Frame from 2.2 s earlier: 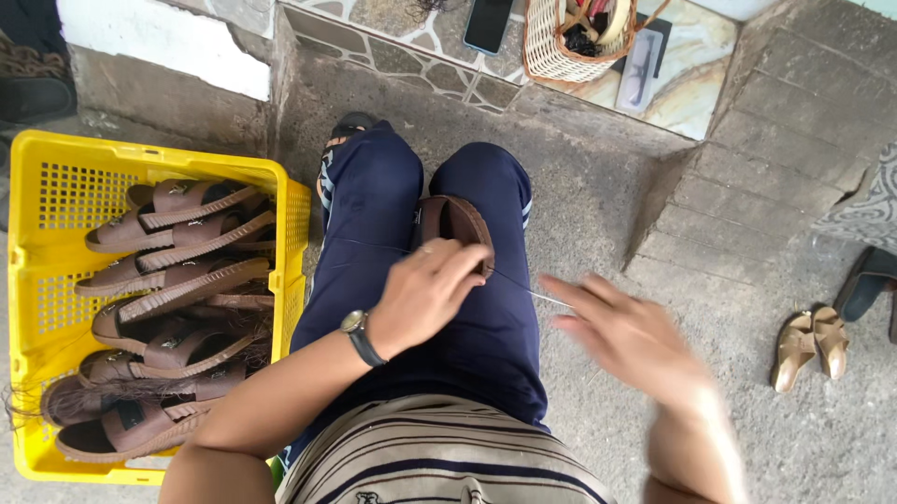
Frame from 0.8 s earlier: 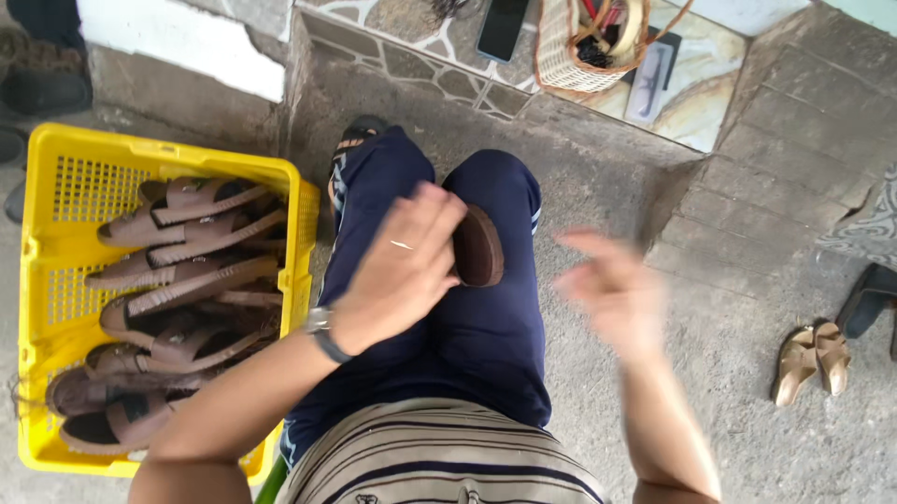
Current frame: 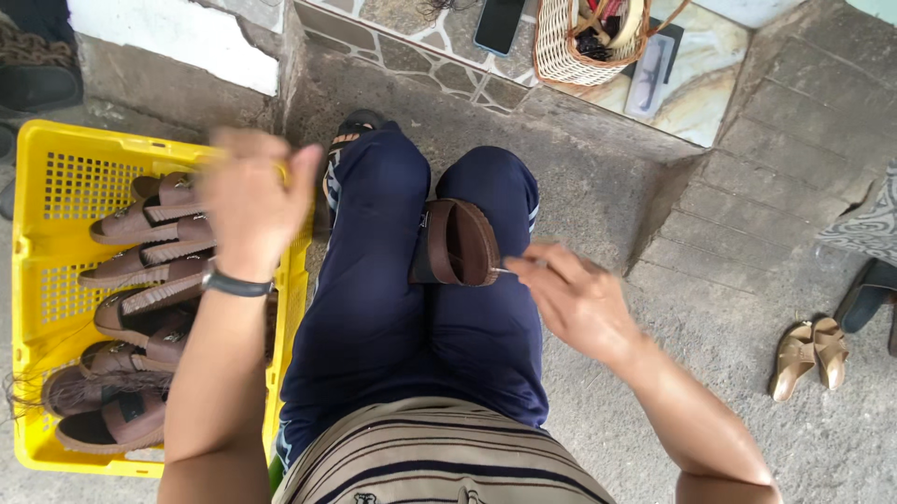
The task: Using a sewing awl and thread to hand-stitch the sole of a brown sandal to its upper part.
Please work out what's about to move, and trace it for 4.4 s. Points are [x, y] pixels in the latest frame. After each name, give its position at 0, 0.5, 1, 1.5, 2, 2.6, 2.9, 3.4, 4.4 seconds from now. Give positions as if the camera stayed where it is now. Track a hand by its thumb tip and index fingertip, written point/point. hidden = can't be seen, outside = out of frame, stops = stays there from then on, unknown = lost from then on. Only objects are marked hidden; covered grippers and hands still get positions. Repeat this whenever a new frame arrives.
brown slide sandal: [458, 244] [460, 228] [459, 238] [472, 234] [474, 241] [456, 249] [456, 249] [456, 249] [460, 225]
dark stitching thread: hidden hidden [471, 262] [526, 287] [475, 300] [544, 266] [567, 301] [442, 244] hidden
left hand: [326, 157]/[313, 165] [495, 283]/[493, 244] [468, 277]/[476, 260] [495, 282]/[500, 259] [475, 325]/[490, 248] [434, 270]/[417, 254] [308, 213]/[309, 180] [432, 215]/[442, 234] [498, 282]/[495, 247]
right hand: [530, 286]/[515, 275] [523, 277]/[505, 264] [507, 284]/[505, 269] [580, 315]/[550, 285] [507, 310]/[503, 290] [607, 252]/[610, 211] [814, 258]/[803, 275] [519, 252]/[485, 247] [541, 272]/[513, 263]

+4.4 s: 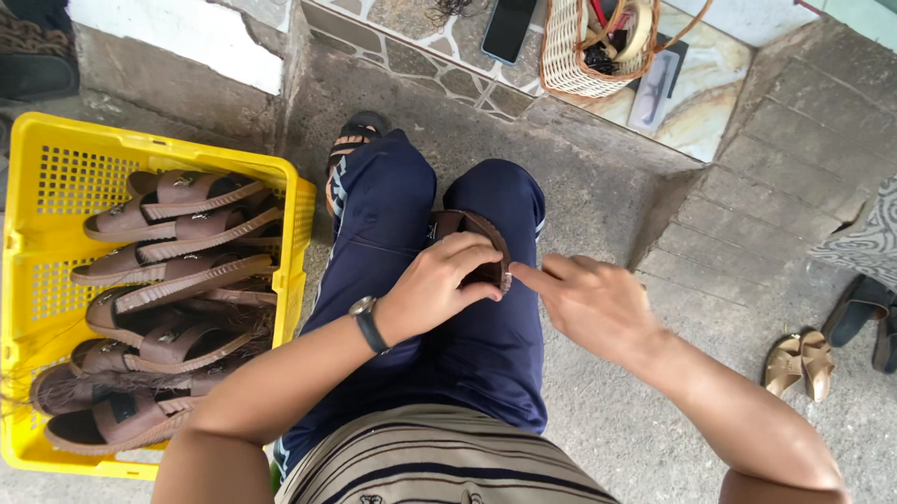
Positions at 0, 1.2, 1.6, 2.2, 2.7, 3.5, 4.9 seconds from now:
brown slide sandal: [471, 244] [483, 249] [482, 250] [469, 256] [469, 256] [469, 256] [450, 307]
sewing awl with wooden handle: [516, 276] [580, 303] [566, 299] [539, 294] [518, 289] [503, 278] [494, 355]
dark stitching thread: hidden [537, 288] [484, 306] hidden hidden [455, 267] [421, 267]
left hand: [504, 298]/[501, 264] [505, 294]/[501, 261] [481, 324]/[490, 251] [446, 318]/[457, 250] [478, 293]/[484, 314] [429, 275]/[432, 253] [446, 365]/[474, 337]
right hand: [547, 290]/[519, 280] [592, 330]/[564, 289] [497, 311]/[483, 303] [535, 301]/[535, 253] [513, 278]/[490, 272] [541, 290]/[505, 283] [497, 375]/[499, 359]

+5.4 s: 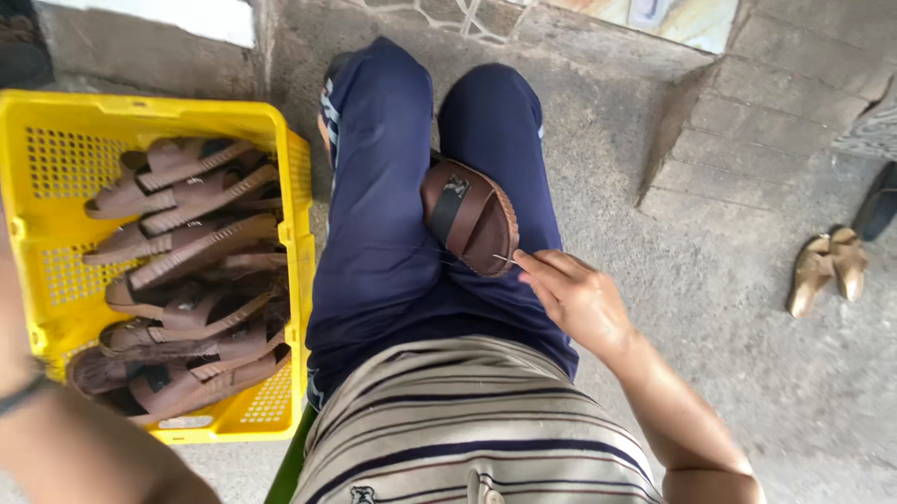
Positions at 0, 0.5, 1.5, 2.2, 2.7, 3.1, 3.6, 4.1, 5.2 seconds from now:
sewing awl with wooden handle: [516, 262] [513, 274] [515, 268] hidden hidden [780, 322] [519, 282] [517, 268] [506, 271]
dark stitching thread: hidden hidden hidden [383, 255] [465, 299] [614, 285] hidden hidden [480, 262]
right hand: [533, 281]/[516, 264] [535, 295]/[515, 275] [513, 287]/[517, 272] [565, 316]/[525, 281] [492, 307]/[478, 300] [874, 296]/[863, 300] [513, 271]/[497, 257] [530, 283]/[515, 267] [503, 289]/[505, 270]

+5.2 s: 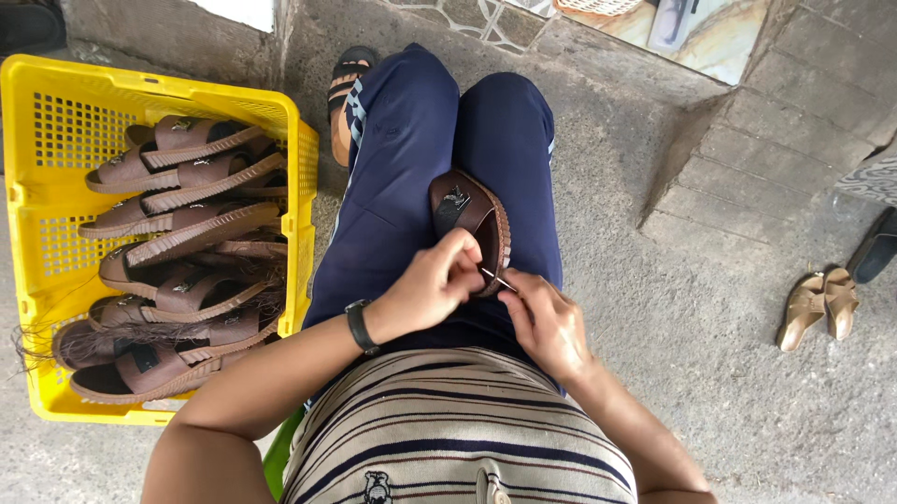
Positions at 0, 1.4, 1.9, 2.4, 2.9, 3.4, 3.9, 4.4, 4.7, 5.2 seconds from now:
brown slide sandal: [469, 224] [470, 229] [470, 229] [470, 229] [458, 229] [458, 238] [458, 242] [454, 234] stops
sewing awl with wooden handle: [505, 284] hidden [533, 274] [510, 286] [491, 297] [496, 298] [612, 305] [767, 314] [532, 309] [527, 284]
dark stitching thread: [479, 273] hidden hidden hidden hidden hidden [472, 317] [619, 285] hidden hidden
left hand: [481, 296]/[486, 273] [446, 260]/[452, 229] [483, 264]/[489, 262] [467, 273]/[470, 241] [481, 314]/[463, 299] [484, 316]/[482, 287] [471, 316]/[483, 269] [343, 212]/[336, 220] [445, 296]/[432, 278] [480, 294]/[498, 267]
right hand: [501, 302]/[505, 283] [527, 300]/[525, 267] [514, 272]/[496, 255] [536, 293]/[511, 278] [500, 310]/[496, 300] [511, 323]/[500, 299] [485, 329]/[480, 321] [761, 262]/[763, 263] [501, 316]/[508, 276] [502, 293]/[499, 268]

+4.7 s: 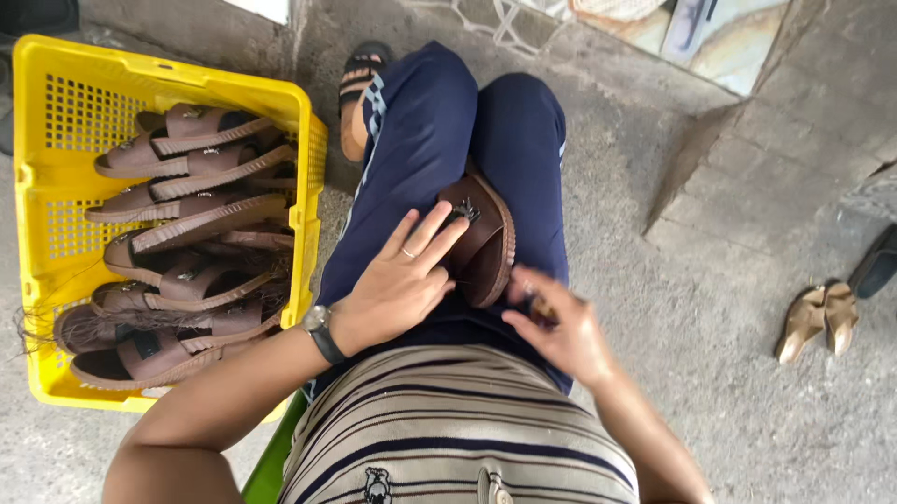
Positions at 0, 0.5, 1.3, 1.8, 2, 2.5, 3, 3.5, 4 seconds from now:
sewing awl with wooden handle: [540, 309] [536, 284] [508, 282] [510, 291] hidden hidden hidden [525, 297] [542, 284]
dark stitching thread: hidden hidden hidden [486, 278] [478, 283] [458, 297] [536, 285] [458, 276] [499, 294]
left hand: [454, 293]/[441, 276] [489, 293]/[508, 267] [498, 310]/[499, 270] [493, 304]/[488, 280] [502, 312]/[504, 292] [464, 326]/[484, 255] [420, 248]/[407, 245] [453, 276]/[437, 286] [486, 300]/[492, 290]
right hand: [509, 316]/[517, 276] [510, 293]/[509, 268] [517, 299]/[512, 286] [507, 311]/[509, 291] [568, 331]/[532, 302] [491, 318]/[477, 315] [651, 316]/[644, 303] [508, 300]/[502, 276] [519, 288]/[516, 262]

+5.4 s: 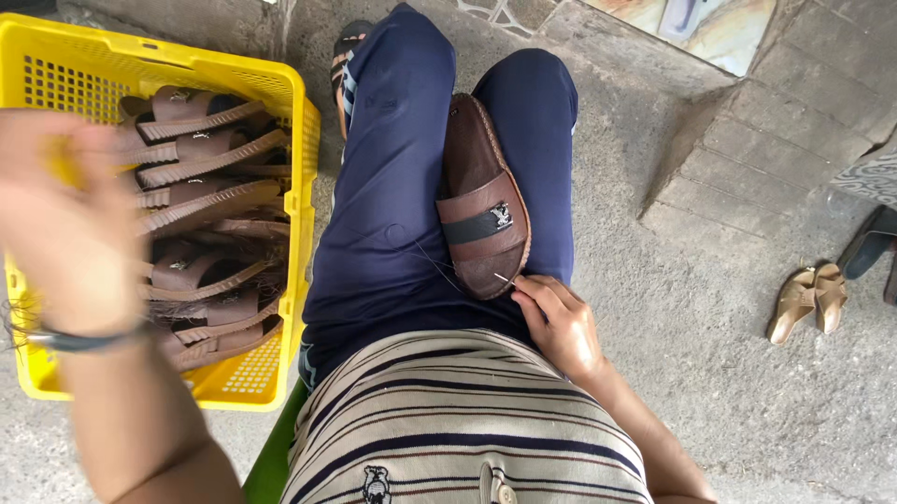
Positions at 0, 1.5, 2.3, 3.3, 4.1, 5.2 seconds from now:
sewing awl with wooden handle: [513, 283] hidden [536, 311] [532, 281] [520, 277] hidden
dark stitching thread: [432, 260] [481, 289] hidden hidden [422, 265] hidden
left hand: [115, 164]/[63, 144] [471, 307]/[492, 250] [441, 274]/[437, 246] [438, 256]/[444, 240] [185, 180]/[180, 155] [496, 292]/[501, 276]
right hand: [517, 303]/[517, 289] [496, 306]/[488, 304] [513, 309]/[532, 304] [536, 299]/[509, 277] [514, 296]/[512, 279] [547, 319]/[518, 286]

